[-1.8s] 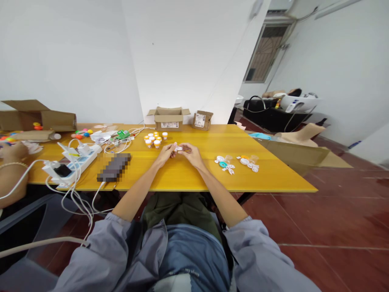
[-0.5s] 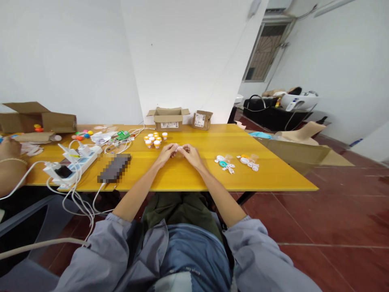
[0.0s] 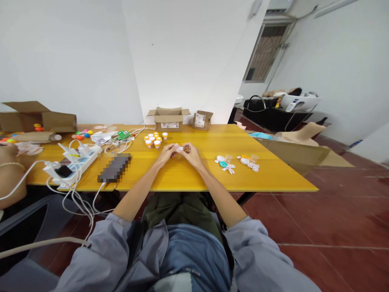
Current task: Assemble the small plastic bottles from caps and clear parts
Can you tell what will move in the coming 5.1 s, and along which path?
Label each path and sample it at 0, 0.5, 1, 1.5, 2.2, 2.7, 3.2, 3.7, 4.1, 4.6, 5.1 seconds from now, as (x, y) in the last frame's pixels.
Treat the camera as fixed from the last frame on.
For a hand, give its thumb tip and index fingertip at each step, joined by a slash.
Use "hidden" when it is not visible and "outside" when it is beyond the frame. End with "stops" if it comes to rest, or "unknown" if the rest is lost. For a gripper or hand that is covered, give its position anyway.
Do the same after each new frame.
small white bottle with yellow cap: (180, 148) (179, 149) (180, 150) (180, 150) (179, 150) (178, 150) (179, 150) (179, 151) (180, 151) (180, 143) (165, 138)
left hand: (180, 145)/(180, 150) (179, 144)/(179, 151) (181, 145)/(181, 151) (180, 146)/(180, 148) (179, 149)/(179, 146) (179, 149)/(179, 145) (179, 150)/(179, 145) (180, 154)/(182, 145) (177, 148)/(178, 143) (181, 156)/(179, 161) (178, 157)/(178, 161)
right hand: (176, 149)/(180, 150) (175, 150)/(179, 151) (176, 151)/(177, 150) (177, 152)/(179, 150) (177, 151)/(178, 152) (178, 149)/(177, 152) (178, 147)/(177, 154) (175, 155)/(174, 151) (176, 154)/(177, 152) (176, 148)/(176, 143) (176, 149)/(173, 144)

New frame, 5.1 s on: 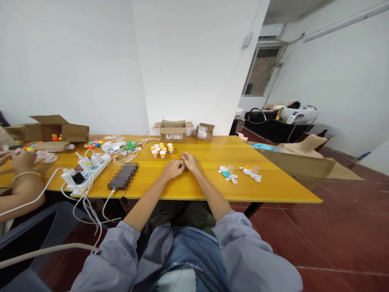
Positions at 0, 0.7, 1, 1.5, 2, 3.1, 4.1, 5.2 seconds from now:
teal plastic cap: (226, 174) (226, 174) (226, 174) (226, 174) (226, 174) (226, 174) (226, 174) (192, 165)
bunch of small white plastic parts: (233, 178) (233, 178) (233, 178) (233, 178) (217, 166) (188, 163) (202, 169) (191, 161)
left hand: (183, 166)/(183, 171) (180, 167)/(184, 166) (182, 167)/(184, 169) (184, 166)/(183, 169) (184, 165)/(183, 169) (186, 164)/(188, 160) (187, 167)/(187, 167) (181, 166)/(185, 164)
right hand: (180, 159)/(178, 154) (181, 160)/(177, 162) (182, 163)/(181, 164) (208, 161)/(209, 157) (212, 165)/(210, 165) (186, 164)/(185, 160) (206, 165)/(211, 165) (190, 158)/(189, 155)

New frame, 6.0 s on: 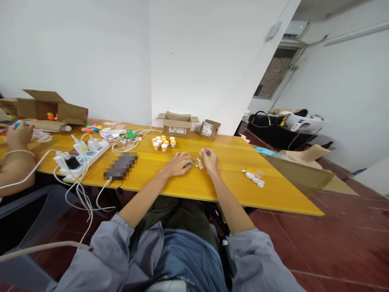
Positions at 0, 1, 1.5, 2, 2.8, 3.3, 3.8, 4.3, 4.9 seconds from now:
left hand: (189, 167)/(193, 167) (186, 165)/(188, 158) (188, 164)/(187, 162) (189, 160)/(189, 157) (189, 166)/(189, 163) (188, 167)/(188, 165) stops
right hand: (201, 149)/(201, 152) (191, 159)/(188, 159) (191, 161)/(185, 161) (194, 159)/(188, 157) (199, 157)/(196, 156) (198, 165)/(198, 162) (202, 164)/(199, 164) (196, 166)/(194, 168) (196, 165)/(193, 167)

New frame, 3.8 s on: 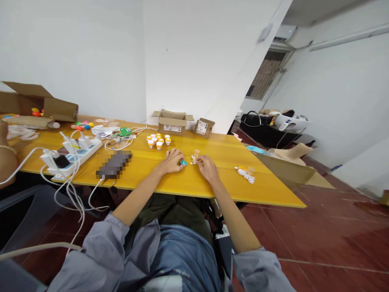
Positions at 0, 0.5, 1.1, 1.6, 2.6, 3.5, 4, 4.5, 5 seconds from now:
right hand: (197, 162)/(194, 162) (191, 164)/(189, 166) (190, 163)/(188, 165) (188, 163)/(185, 165) (190, 161)/(187, 163) (194, 162)/(192, 164) stops

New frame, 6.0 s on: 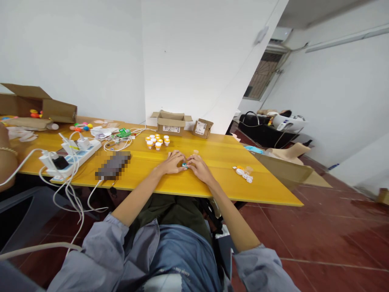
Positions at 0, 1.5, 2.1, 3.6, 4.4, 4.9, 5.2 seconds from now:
left hand: (187, 169)/(185, 166) (186, 168)/(184, 165) (186, 168)/(185, 165) (174, 152)/(178, 153) (175, 154)/(178, 153) (176, 160)/(178, 157) (177, 158)/(179, 156)
right hand: (186, 165)/(185, 167) (193, 162)/(189, 162) (193, 163)/(189, 164) (200, 159)/(198, 161) (196, 162)/(195, 163) (197, 160)/(194, 160) (191, 164)/(187, 161)

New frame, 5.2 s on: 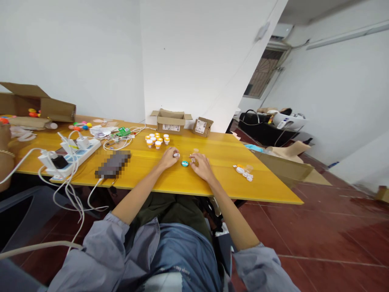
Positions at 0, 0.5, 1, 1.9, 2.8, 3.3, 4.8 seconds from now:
white plastic bottle body: (176, 155) (184, 157) (185, 158) (185, 160) (186, 162) (185, 161) (188, 159)
left hand: (177, 157)/(179, 155) (185, 156)/(185, 158) (188, 159)/(186, 161) (188, 160)/(187, 164) (188, 164)/(185, 164) (186, 166)/(186, 163) (188, 167)/(187, 159)
right hand: (191, 163)/(187, 159) (185, 166)/(185, 162) (184, 166)/(186, 161) (185, 165)/(184, 161) (186, 164)/(183, 163) (186, 164)/(184, 163) (189, 159)/(190, 162)

